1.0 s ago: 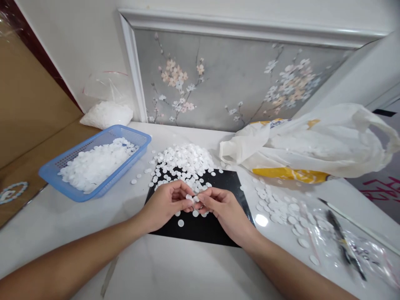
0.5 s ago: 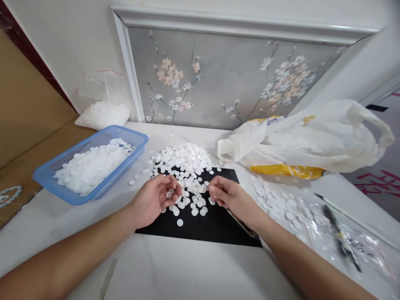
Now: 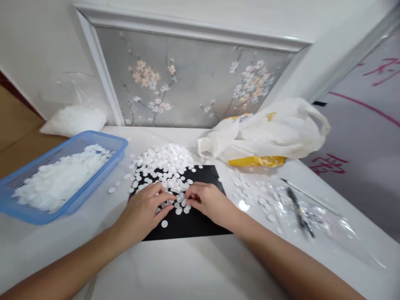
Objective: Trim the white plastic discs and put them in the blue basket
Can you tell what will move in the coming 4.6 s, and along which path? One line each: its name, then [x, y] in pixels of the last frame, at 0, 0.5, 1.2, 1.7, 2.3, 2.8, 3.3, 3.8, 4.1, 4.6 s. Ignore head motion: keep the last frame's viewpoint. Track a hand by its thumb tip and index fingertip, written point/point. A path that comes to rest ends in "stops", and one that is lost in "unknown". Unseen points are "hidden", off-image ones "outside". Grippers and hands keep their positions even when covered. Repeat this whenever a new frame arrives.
small bunch of white plastic discs: [164, 204] [162, 207] [168, 210] [165, 204] [171, 212] [171, 197] [169, 203] [170, 202] [171, 200] [149, 209]
small bunch of white plastic discs: [196, 199] [198, 199] [207, 201] [193, 206] [204, 192] [198, 199] [192, 206] [191, 208] [190, 209] [188, 212]
left hand: [171, 204]/[175, 202] [169, 203]/[170, 207] [173, 207]/[175, 213] [165, 196]/[171, 199] [175, 214]/[175, 217] [166, 202]/[171, 199] [173, 206]/[175, 209] [170, 225]/[168, 228] [170, 216]/[163, 218] [155, 212]/[154, 214]
right hand: [189, 201]/[187, 202] [198, 205]/[192, 203] [198, 204]/[197, 203] [189, 209]/[190, 213] [195, 196]/[196, 197] [197, 195]/[199, 200] [188, 212]/[187, 213] [196, 199]/[191, 204] [188, 211]/[189, 214] [181, 217]/[184, 219]

